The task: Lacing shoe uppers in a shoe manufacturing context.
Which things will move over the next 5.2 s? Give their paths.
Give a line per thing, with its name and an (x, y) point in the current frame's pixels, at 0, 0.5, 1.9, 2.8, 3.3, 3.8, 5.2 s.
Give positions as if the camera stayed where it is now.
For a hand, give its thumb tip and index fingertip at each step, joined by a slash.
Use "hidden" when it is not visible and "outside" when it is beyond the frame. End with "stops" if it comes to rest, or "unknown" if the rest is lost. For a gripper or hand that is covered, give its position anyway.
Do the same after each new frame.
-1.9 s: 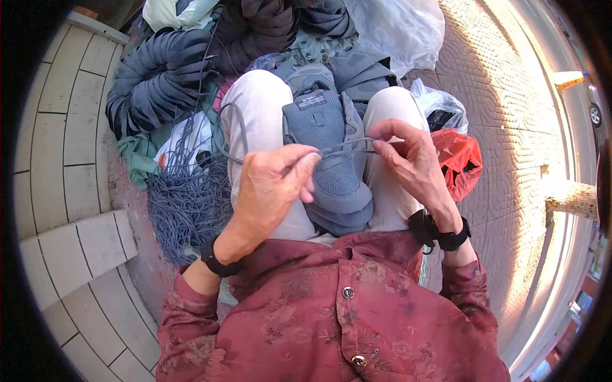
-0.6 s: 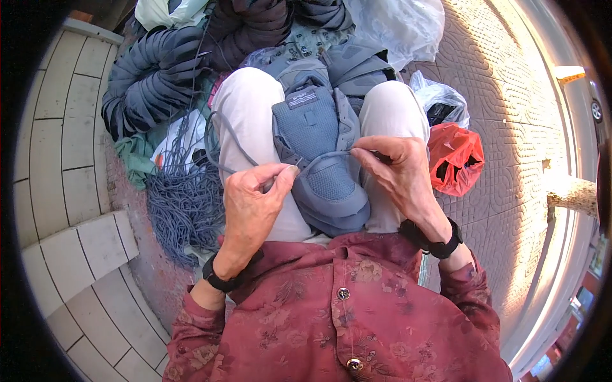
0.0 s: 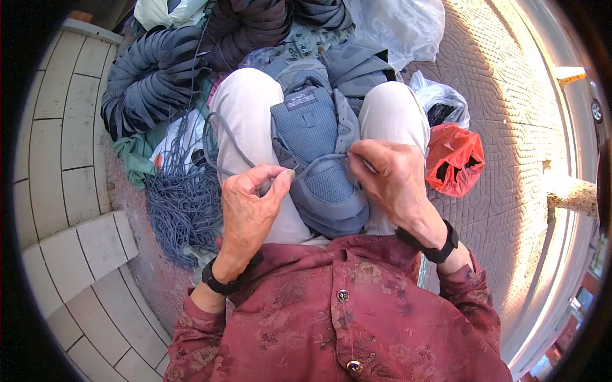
gray-blue shoelace: (319, 158) (322, 159) (310, 174) (309, 175) (313, 181) (307, 175) (313, 164)
gray-blue mesh shoe upper: (319, 153) (320, 153) (316, 159) (318, 161) (320, 158) (315, 155) (304, 156)
left hand: (289, 174)/(286, 173) (288, 179)/(286, 182) (297, 176)/(292, 181) (310, 180)/(302, 188) (288, 168)/(290, 153) (296, 193)/(285, 172) (284, 179)/(292, 169)
right hand: (357, 161)/(358, 156) (360, 162)/(362, 163) (316, 156)/(309, 150) (321, 166)/(310, 162) (320, 164)/(310, 157) (313, 170)/(303, 164) (329, 128)/(321, 117)

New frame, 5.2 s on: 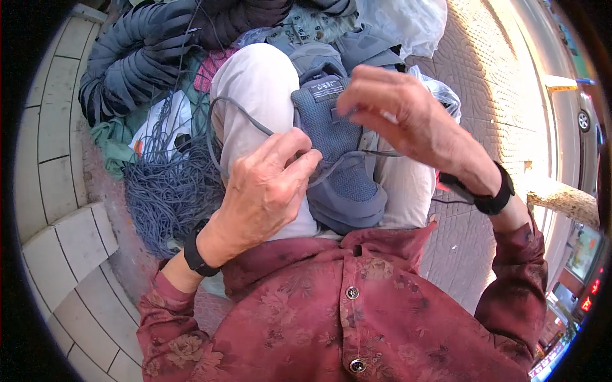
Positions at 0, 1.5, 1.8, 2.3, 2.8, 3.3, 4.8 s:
gray-blue shoelace: (339, 159) (328, 163) (338, 162) (343, 156) (343, 157) (348, 151) (364, 153)
left hand: (301, 173)/(313, 162) (310, 172)/(315, 140) (312, 177)/(318, 147) (324, 174)/(320, 165) (326, 163)/(317, 176) (322, 168)/(317, 159) (350, 145)/(350, 136)
right hand: (361, 122)/(354, 110) (344, 165)/(336, 151) (356, 137)/(347, 128) (361, 148)/(357, 134) (361, 145)/(367, 137) (448, 63)/(444, 59) (373, 160)/(376, 154)

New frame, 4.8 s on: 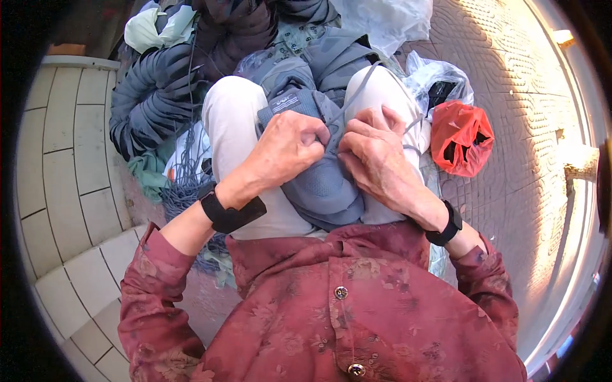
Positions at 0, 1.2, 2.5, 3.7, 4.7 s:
gray-blue shoelace: (335, 153) (329, 158) (315, 157) (310, 154) (314, 158)
gray-blue mesh shoe upper: (314, 153) (310, 158) (302, 157) (304, 162) (305, 165)
left hand: (317, 148)/(320, 140) (314, 150)/(313, 149) (303, 161)/(316, 149) (305, 146)/(308, 142) (307, 149)/(303, 149)
right hand: (347, 158)/(347, 151) (347, 147)/(335, 135) (337, 158)/(305, 141) (333, 159)/(308, 141) (334, 165)/(313, 147)

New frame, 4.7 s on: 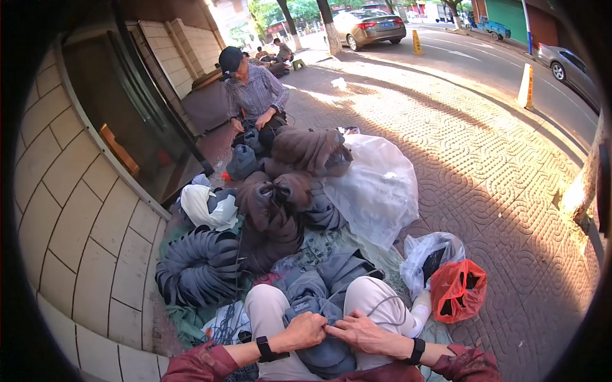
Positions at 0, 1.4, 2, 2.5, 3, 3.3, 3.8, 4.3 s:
gray-blue shoelace: (327, 334) (334, 329) (322, 324) (320, 324) (325, 327) (327, 326) (318, 327) (318, 327)
gray-blue mesh shoe upper: (321, 339) (321, 331) (316, 328) stops
left hand: (323, 329)/(320, 329) (319, 324)/(321, 322) (265, 316)/(267, 313) (244, 318)/(246, 316) (169, 321)/(170, 321) (178, 329)/(178, 325) (291, 335)/(294, 327) (247, 343)/(249, 343)
right hand: (342, 338)/(326, 327) (340, 319)/(327, 315) (338, 328)/(338, 323) (336, 320)/(336, 315) (335, 322)/(333, 317) (335, 325)/(335, 322) stops

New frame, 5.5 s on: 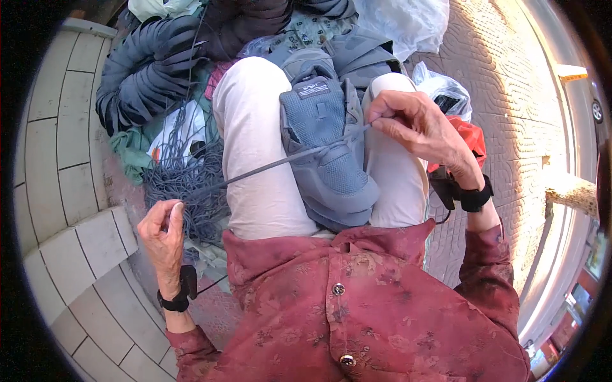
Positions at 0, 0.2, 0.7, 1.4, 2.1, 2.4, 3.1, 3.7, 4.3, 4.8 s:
gray-blue shoelace: (327, 147) (329, 148) (329, 145) (325, 147) (329, 144) (330, 144) (325, 145) (300, 157) (306, 167) (312, 164)
left hand: (179, 203)/(178, 204) (186, 197)/(185, 199) (119, 180)/(125, 194) (40, 215)/(41, 196) (258, 136)/(266, 138) (270, 126)/(274, 124) (277, 145)/(275, 146) (281, 161)/(272, 146) (292, 161)/(290, 157) (291, 160)/(288, 161)
right hand: (378, 126)/(379, 125) (383, 126)/(381, 121) (440, 82)/(431, 76) (530, 133)/(528, 125) (372, 133)/(374, 129) (372, 136)/(373, 132) (353, 135)/(357, 130) (310, 156)/(305, 149) (314, 155)/(307, 145) (321, 147)/(315, 139)

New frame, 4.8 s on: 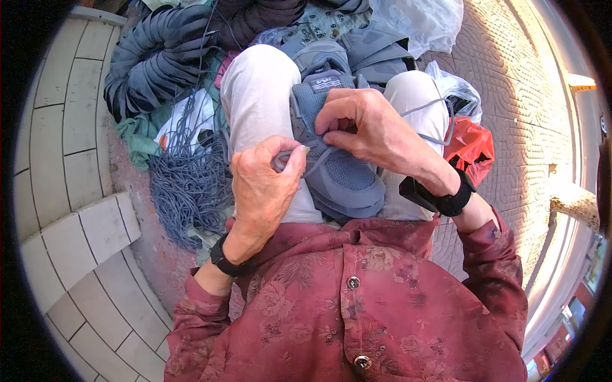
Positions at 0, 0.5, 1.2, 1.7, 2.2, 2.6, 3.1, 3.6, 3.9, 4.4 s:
gray-blue shoelace: (322, 156) (323, 155) (332, 147) (367, 131) (362, 138) (363, 141) (342, 132) (331, 132) (328, 129) (325, 131)
left hand: (301, 150)/(298, 151) (304, 153)/(299, 157) (301, 145)/(301, 126) (349, 123)/(350, 116) (349, 129)/(356, 118) (351, 128)/(352, 121) (227, 117)/(230, 114) (226, 125)/(230, 117) (170, 126)/(174, 120) (102, 159)/(102, 153)
right hand: (332, 138)/(327, 130) (323, 139)/(317, 133) (352, 102)/(344, 100) (468, 73)/(453, 70) (380, 134)/(380, 130) (380, 132)/(381, 129) (405, 103)/(406, 92) (374, 128)/(372, 118) (375, 117)/(373, 111) (364, 135)/(359, 125)

